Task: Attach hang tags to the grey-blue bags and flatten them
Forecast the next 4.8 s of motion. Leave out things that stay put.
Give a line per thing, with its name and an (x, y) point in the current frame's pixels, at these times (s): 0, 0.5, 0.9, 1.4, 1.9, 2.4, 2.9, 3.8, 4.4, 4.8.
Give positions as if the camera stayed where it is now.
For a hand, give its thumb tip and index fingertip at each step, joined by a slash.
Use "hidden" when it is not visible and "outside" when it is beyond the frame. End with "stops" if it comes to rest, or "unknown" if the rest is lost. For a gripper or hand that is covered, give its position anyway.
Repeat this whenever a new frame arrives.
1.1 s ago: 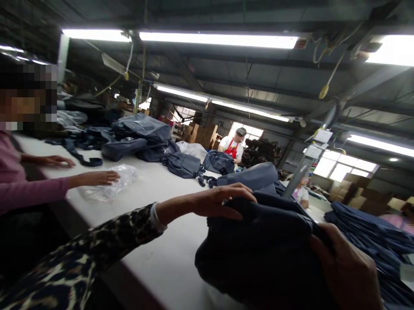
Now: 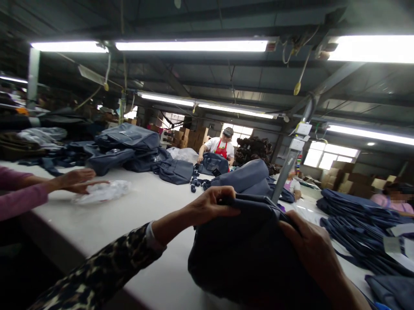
grey-blue bag: (249, 254) (244, 262) (252, 262) (272, 248) (274, 256) (274, 236) (256, 250) (249, 274) (271, 285) (271, 283)
left hand: (241, 214)/(232, 206) (266, 240)/(259, 195) (271, 219)/(257, 209) (241, 237)/(248, 202) (249, 239)/(243, 228) (261, 163)/(255, 159) (340, 207)/(337, 201) outside outside outside
right hand: (279, 221)/(282, 225) (267, 218)/(273, 225) (264, 221)/(268, 216) (306, 231)/(310, 226) unknown

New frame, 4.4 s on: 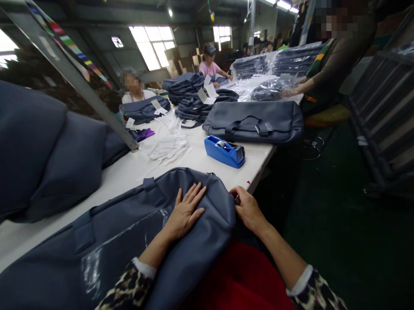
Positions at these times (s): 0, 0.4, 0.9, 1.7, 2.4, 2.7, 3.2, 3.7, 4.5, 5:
grey-blue bag: (123, 245) (125, 240) (108, 254) (104, 260) (114, 247) (114, 246) (116, 246) (118, 245) (115, 263) outside
left hand: (203, 207)/(206, 189) (201, 205)/(203, 188) (216, 234)/(223, 212) (216, 238)/(227, 237) (224, 246)/(236, 233) (229, 244)/(236, 229) (237, 249)/(240, 219) (233, 255)/(238, 216) (229, 242)/(236, 215) (183, 279)/(191, 252)
right hand: (231, 205)/(228, 198) (247, 199)/(250, 196) (228, 218)/(229, 204) (234, 223)/(226, 218) (232, 195)/(237, 199) (233, 193)/(240, 199) (218, 196)/(225, 196) (216, 184)/(222, 189) (239, 218)/(233, 227) (198, 291)/(195, 283)

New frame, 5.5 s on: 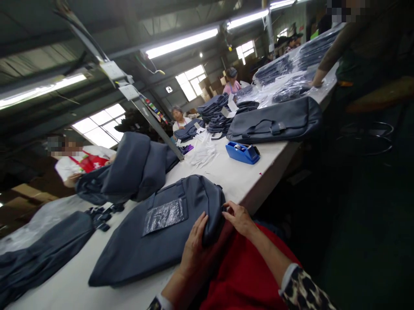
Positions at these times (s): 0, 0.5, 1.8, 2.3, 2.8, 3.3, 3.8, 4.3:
grey-blue bag: (158, 231) (157, 230) (157, 226) (160, 223) (163, 219) (151, 229) (153, 228) (156, 226)
left hand: (211, 238)/(207, 217) (197, 221)/(199, 212) (213, 221)/(214, 225) unknown
right hand: (224, 213)/(223, 208) (223, 211)/(223, 209) (223, 219)/(225, 222) unknown

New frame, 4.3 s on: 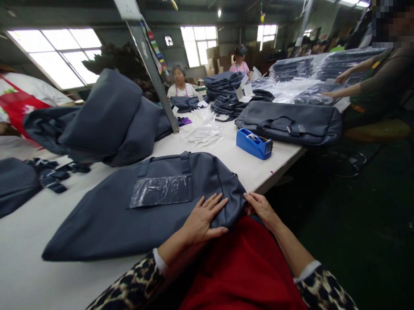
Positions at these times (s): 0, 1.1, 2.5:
grey-blue bag: (148, 207) (158, 202) (159, 208)
left hand: (228, 231)/(229, 200) (227, 222)/(230, 199) (187, 182)/(187, 179)
right hand: (243, 194)/(244, 204) (231, 195)/(229, 185) (202, 159)/(202, 155)

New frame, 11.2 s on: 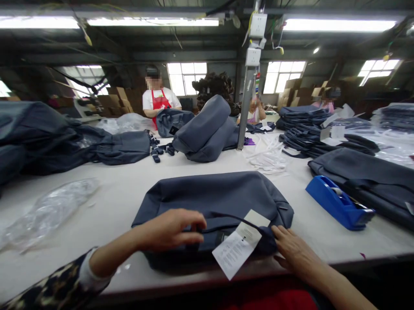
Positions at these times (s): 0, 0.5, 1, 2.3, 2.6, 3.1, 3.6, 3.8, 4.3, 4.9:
grey-blue bag: (213, 214) (212, 221) (214, 223) (222, 218) stops
bunch of white and black hang tags: (241, 245) (241, 245) (241, 245) (252, 276) (261, 263) (265, 259) (269, 258) (273, 257) (260, 254) (240, 222)
left hand: (202, 236)/(204, 229) (195, 194)/(197, 182) (196, 196)/(197, 184) (235, 267)/(236, 270) (236, 239)/(245, 251) (267, 267)/(256, 243) (241, 274)/(241, 252) (246, 277)/(251, 256) (246, 281)/(243, 254) (237, 251)/(233, 255)
right hand: (280, 249)/(272, 245) (239, 193)/(239, 181) (240, 195)/(240, 183) (276, 285)/(262, 278) (288, 266)/(274, 266) (279, 281)/(261, 268) (286, 259)/(274, 250) (287, 256)/(292, 237) (273, 269)/(270, 254) (239, 220)/(241, 214)

